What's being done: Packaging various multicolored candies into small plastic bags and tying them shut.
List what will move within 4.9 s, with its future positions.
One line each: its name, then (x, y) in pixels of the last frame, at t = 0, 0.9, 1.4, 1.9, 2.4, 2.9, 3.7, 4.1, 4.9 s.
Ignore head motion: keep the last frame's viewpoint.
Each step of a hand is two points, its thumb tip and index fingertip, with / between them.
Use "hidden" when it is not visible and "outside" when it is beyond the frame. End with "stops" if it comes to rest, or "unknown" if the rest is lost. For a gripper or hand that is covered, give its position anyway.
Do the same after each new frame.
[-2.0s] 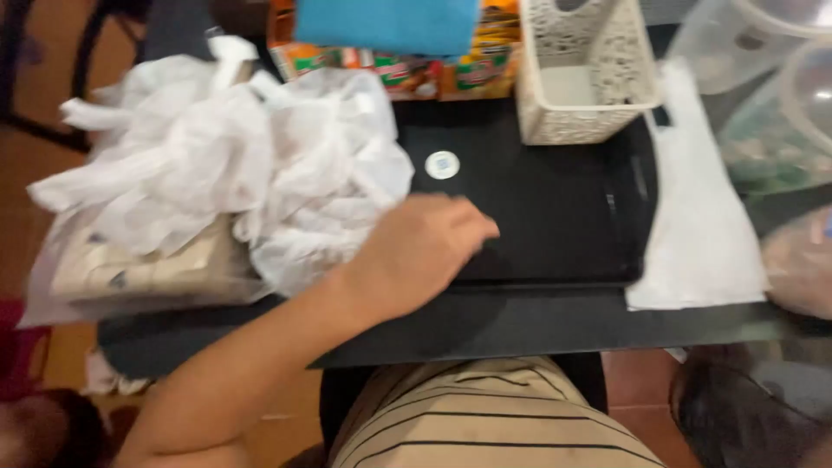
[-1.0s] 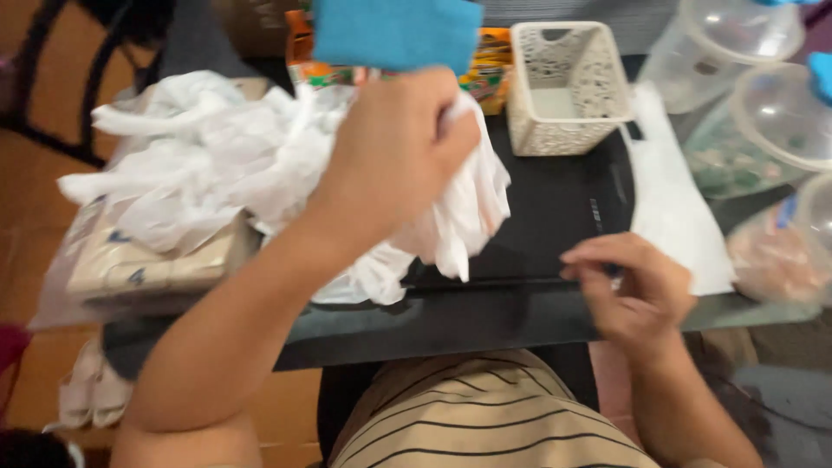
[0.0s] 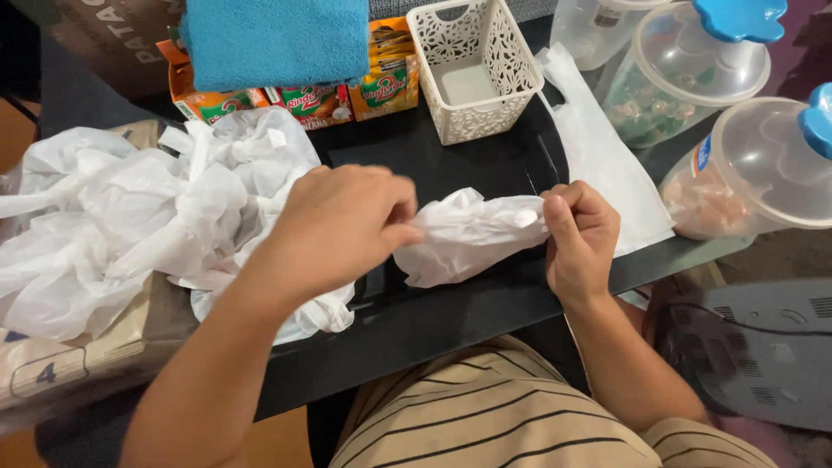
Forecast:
small white plastic bag: (468, 238) (494, 236) (544, 210) (469, 243) (457, 225) (474, 231) (495, 228) (509, 224) (478, 232)
clear plastic jar of orange candies: (722, 185) (722, 185) (722, 185) (722, 185) (722, 185) (722, 185) (758, 183) (376, 138) (358, 141)
clear domed lid with blue flower knob: (784, 156) (784, 156) (784, 156) (784, 156) (784, 156) (784, 156) outside (375, 79) (344, 88)
left hand: (424, 234)/(404, 224) (455, 183)/(443, 199) (498, 250)/(506, 241) (431, 280)/(434, 278) (437, 267)/(436, 201) (436, 265)/(432, 211) (472, 275)/(468, 187) (476, 271)/(462, 225) (473, 272)/(460, 202)
right hand: (551, 198)/(553, 221) (575, 205)/(581, 235) (629, 221)/(680, 205) (509, 272)/(511, 259) (486, 257)/(477, 199) (530, 252)/(526, 218) (754, 217)/outside (366, 187)/(449, 60) (323, 126)/(333, 23)

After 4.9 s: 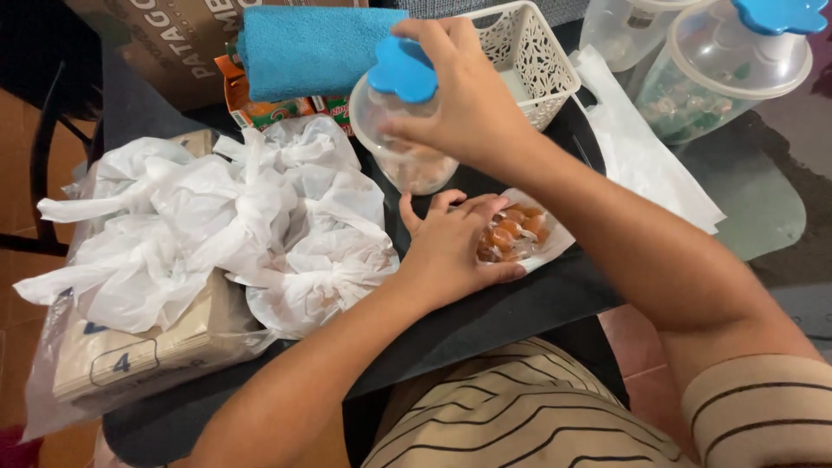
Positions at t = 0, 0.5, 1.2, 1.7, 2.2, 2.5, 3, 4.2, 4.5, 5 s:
small white plastic bag: (526, 231) (527, 227) (502, 225) (472, 232) (495, 228) (481, 211) (495, 225) (469, 250) (490, 236) (478, 256)
clear plastic jar of orange candies: (410, 146) (423, 130) stops
clear domed lid with blue flower knob: (406, 94) (443, 80) (497, 60) stops
left hand: (523, 271)/(507, 203) (524, 266)/(500, 201) (485, 266)/(463, 194) (459, 269)/(432, 213) (457, 272)/(426, 215) (462, 272)/(430, 215) (457, 273)/(426, 215) (462, 275)/(427, 218) stops

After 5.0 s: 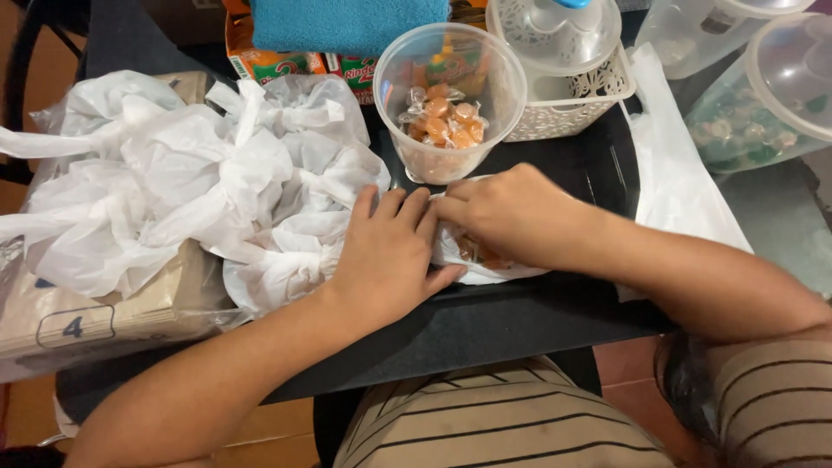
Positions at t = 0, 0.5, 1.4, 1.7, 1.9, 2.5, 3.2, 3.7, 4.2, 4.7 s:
small white plastic bag: (484, 254) (507, 230) (511, 231) (493, 221) (488, 223) (510, 231) (504, 226) (483, 231) (480, 229) (501, 227)
right hand: (476, 225)/(456, 213) (481, 142)/(470, 125) (487, 151)/(535, 139) (468, 241)/(470, 220) (469, 243)/(480, 224) (494, 145)/(497, 143) (478, 140)/(467, 121) (501, 239)/(486, 227) (496, 242)/(490, 237) (501, 169)/(497, 166)

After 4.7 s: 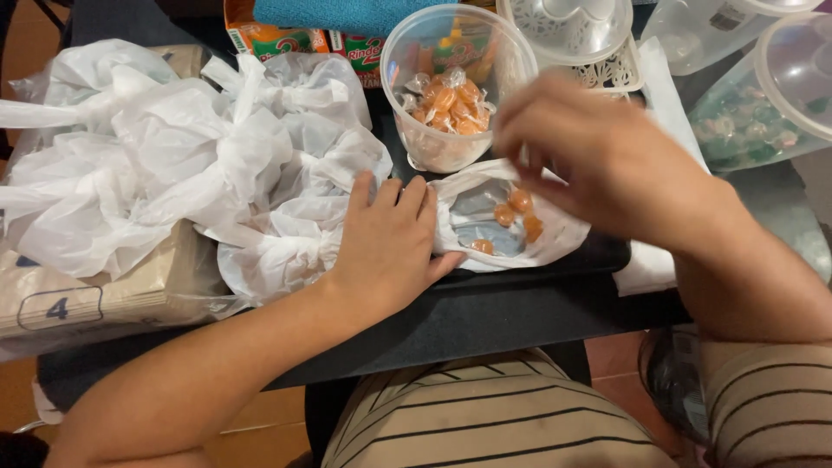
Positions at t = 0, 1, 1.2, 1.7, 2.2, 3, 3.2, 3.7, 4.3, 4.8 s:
small white plastic bag: (504, 218) (484, 227) (493, 199) (504, 216) (481, 218) (477, 217) (482, 227) (482, 214) (497, 213) (477, 212)
wrapped orange candy: hidden hidden hidden hidden hidden hidden hidden hidden (515, 221) (482, 204)
left hand: (463, 256)/(427, 189) (461, 259)/(426, 197) (455, 257)/(429, 193) (453, 252)/(426, 182) (442, 248)/(420, 186) stops
right hand: (513, 157)/(510, 153) (498, 213)/(484, 209) (475, 248)/(477, 239) (519, 136)/(521, 128) (512, 215)/(510, 199) (498, 220)/(485, 219) (492, 192)/(490, 188) (513, 203)/(514, 183) (498, 126)/(499, 124) (510, 219)/(499, 220)

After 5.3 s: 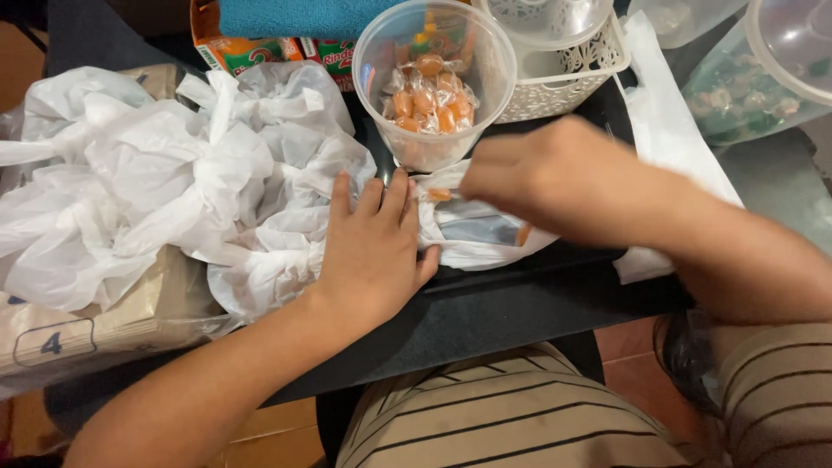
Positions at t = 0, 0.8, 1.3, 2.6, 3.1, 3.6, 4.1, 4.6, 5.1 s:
small white plastic bag: (478, 227) (473, 211) (481, 212) (473, 212) (502, 210) (508, 193) (559, 203) (590, 223) (586, 188)
left hand: (439, 248)/(412, 188) (438, 250)/(412, 183) (441, 246)/(412, 182) (445, 251)/(415, 183) (443, 251)/(418, 187) (554, 257)/(530, 230) (553, 241)/(554, 236) (559, 246)/(556, 148) (567, 150)/(549, 145)
right hand: (503, 183)/(479, 191) (523, 214)/(503, 216) (540, 180)/(522, 175) (495, 232)/(499, 226) (510, 73)/(505, 65) (664, 203)/(672, 196) (608, 254)/(630, 229) (724, 180)/(689, 186) (647, 203)/(673, 181)

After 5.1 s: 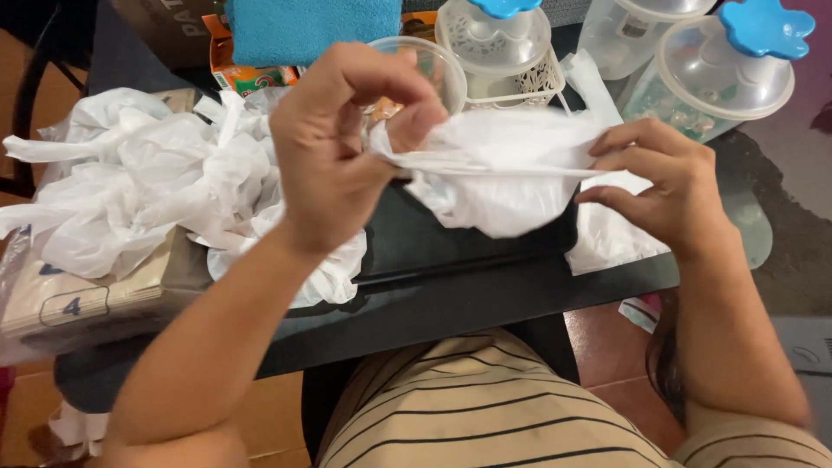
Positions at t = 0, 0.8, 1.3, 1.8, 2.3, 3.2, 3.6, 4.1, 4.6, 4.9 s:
small white plastic bag: (501, 172) (542, 224) (524, 233) (547, 208) (517, 211) (522, 217) (531, 216) (494, 165) (516, 200) (492, 225)
left hand: (437, 117)/(429, 116) (430, 285)/(417, 293) (374, 207)/(365, 213) (522, 298)/(551, 298) (472, 149)/(505, 178) (410, 222)/(398, 226) (393, 309)/(382, 291) (341, 148)/(331, 129) (362, 178)/(362, 201) (402, 249)/(386, 270)
right hand: (573, 197)/(591, 178) (599, 146)/(610, 166) (640, 162)/(630, 180) (619, 146)/(584, 182) (540, 265)/(546, 194) (604, 139)/(617, 147) (598, 115)/(586, 131) (609, 102)/(601, 131) (620, 99)/(596, 139) (556, 143)/(585, 155)

